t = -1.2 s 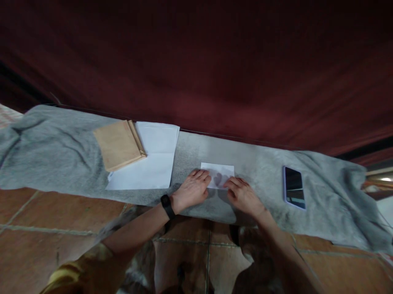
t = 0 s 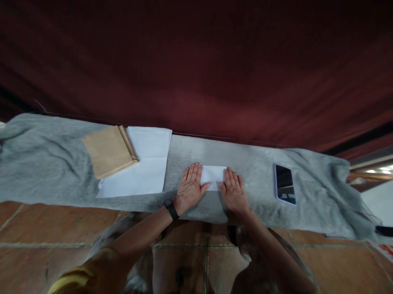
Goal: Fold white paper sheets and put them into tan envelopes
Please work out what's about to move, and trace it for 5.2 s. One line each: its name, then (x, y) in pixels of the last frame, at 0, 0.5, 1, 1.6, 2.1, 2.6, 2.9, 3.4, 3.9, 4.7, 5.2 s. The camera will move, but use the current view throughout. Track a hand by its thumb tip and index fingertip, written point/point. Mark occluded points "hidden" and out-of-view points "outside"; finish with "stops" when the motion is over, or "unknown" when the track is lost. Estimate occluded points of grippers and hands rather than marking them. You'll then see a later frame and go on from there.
left hand: (208, 184)/(202, 167) (206, 184)/(203, 168) (203, 183)/(199, 167) (210, 190)/(212, 176) (212, 198)/(216, 182) (213, 199)/(214, 183) (213, 199)/(212, 183) (208, 185)/(204, 170) unknown
right hand: (221, 185)/(226, 171) (207, 184)/(211, 169) (212, 186)/(218, 172) (213, 186)/(219, 172) (219, 188)/(222, 174) (216, 186)/(218, 171) (211, 186)/(211, 173) (213, 184)/(215, 171) (215, 185)/(222, 171) (213, 186)/(216, 172) (218, 187)/(223, 171)

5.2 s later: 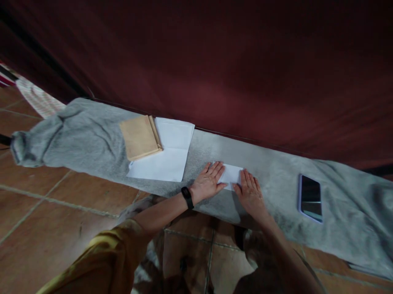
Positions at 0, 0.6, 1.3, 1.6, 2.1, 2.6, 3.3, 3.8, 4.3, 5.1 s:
folded white paper sheet: (230, 176) (225, 178) (223, 178) (221, 178) (224, 179) (226, 179) (262, 180) stops
tan envelope: (139, 136) (139, 136) (139, 136) (139, 136) (137, 134) (125, 131) (189, 189) (195, 185) (218, 162) (219, 164)
left hand: (226, 186)/(224, 169) (223, 187)/(223, 169) (216, 183)/(217, 169) (214, 181)/(216, 166) (145, 143)/(140, 142) (130, 133)/(135, 130) unknown
right hand: (234, 186)/(241, 172) (232, 183)/(235, 168) (225, 185)/(232, 170) (226, 185)/(232, 170) (226, 185)/(232, 170) (225, 185)/(232, 170) (224, 179)/(217, 176) (225, 179)/(224, 180) (251, 168)/(250, 168) (244, 175)/(241, 172)

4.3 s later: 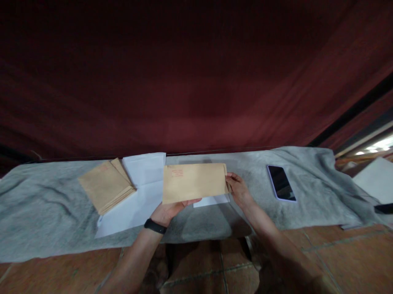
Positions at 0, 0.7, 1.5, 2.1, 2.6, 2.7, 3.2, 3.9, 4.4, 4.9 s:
folded white paper sheet: (210, 200) (210, 200) (210, 200) (210, 200) (210, 193) (209, 192) (208, 191) (222, 175) (225, 176) (229, 177)
tan envelope: (195, 182) (196, 184) (195, 187) (195, 188) (181, 185) (180, 185) (178, 188) (180, 185) (183, 185) (185, 185)
left hand: (180, 177)/(187, 175) (180, 178)/(181, 176) (202, 201)/(206, 176) (204, 197)/(207, 174) (188, 191)/(192, 168) (186, 195)/(191, 170) (183, 199)/(187, 171) (189, 198)/(189, 170) (190, 197)/(192, 169) (193, 198)/(193, 169)
right hand: (224, 177)/(224, 177) (219, 187)/(217, 184) (214, 185)/(211, 184) (221, 178)/(216, 183) (220, 186)/(225, 187) (218, 191)/(224, 188) (219, 190)/(221, 184) (233, 174)/(234, 176) (234, 176)/(236, 179) (236, 177)/(237, 180)

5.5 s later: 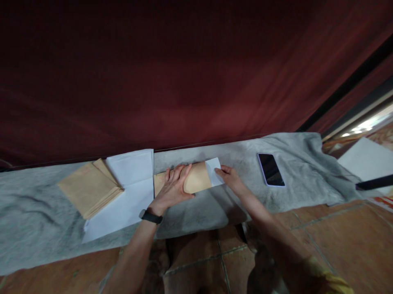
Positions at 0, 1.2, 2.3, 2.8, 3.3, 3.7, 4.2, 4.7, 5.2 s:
tan envelope: (183, 180) (188, 182) (196, 167) (193, 167) (194, 166) (193, 167) (194, 171) (196, 173) (197, 176)
left hand: (192, 195)/(190, 165) (199, 199)/(198, 168) (179, 175)/(169, 168) (208, 187)/(195, 173) (202, 189)/(189, 171) (193, 192)/(193, 179) (191, 197)/(198, 191) (191, 190)/(193, 178) (198, 180)/(198, 170)
right hand: (215, 169)/(215, 175) (209, 178)/(209, 182) (215, 171)/(215, 169) (211, 175)/(211, 171) (208, 180)/(208, 178) (208, 184)/(208, 185) (215, 181)/(220, 192) (216, 185)/(212, 185) (213, 187)/(209, 187)

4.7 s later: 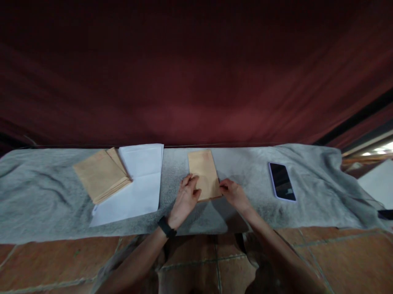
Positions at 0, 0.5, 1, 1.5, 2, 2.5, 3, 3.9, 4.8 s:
left hand: (197, 191)/(200, 179) (205, 181)/(207, 171) (212, 164)/(213, 154) (218, 191)/(220, 178) (223, 210)/(223, 200) (214, 206)/(219, 201) (205, 197)/(205, 182) (213, 179)/(213, 167) unknown
right hand: (222, 189)/(218, 189) (219, 190)/(215, 190) (218, 188)/(215, 189) (222, 192)/(221, 195) (210, 184)/(204, 178) (208, 179)/(205, 168) (210, 194)/(207, 181) (206, 202)/(210, 187) (205, 200)/(209, 184)

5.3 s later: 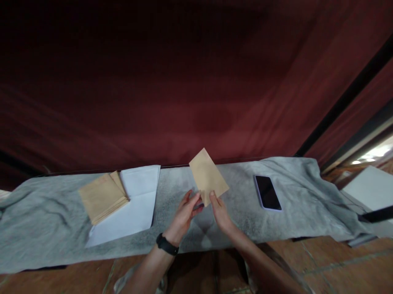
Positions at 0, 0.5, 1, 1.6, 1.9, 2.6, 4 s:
tan envelope: (208, 176) (197, 193) stops
left hand: (198, 192)/(195, 189) (191, 207)/(191, 194) (207, 191)/(207, 181) (208, 201)/(209, 189) (210, 217)/(214, 204) (217, 247)/(217, 217) (204, 202)/(204, 189)
right hand: (211, 195)/(201, 191) (208, 203)/(200, 211) (196, 226)/(198, 207) (208, 210)/(202, 212) (212, 200)/(209, 206) (201, 195)/(200, 184) (198, 234)/(198, 213)

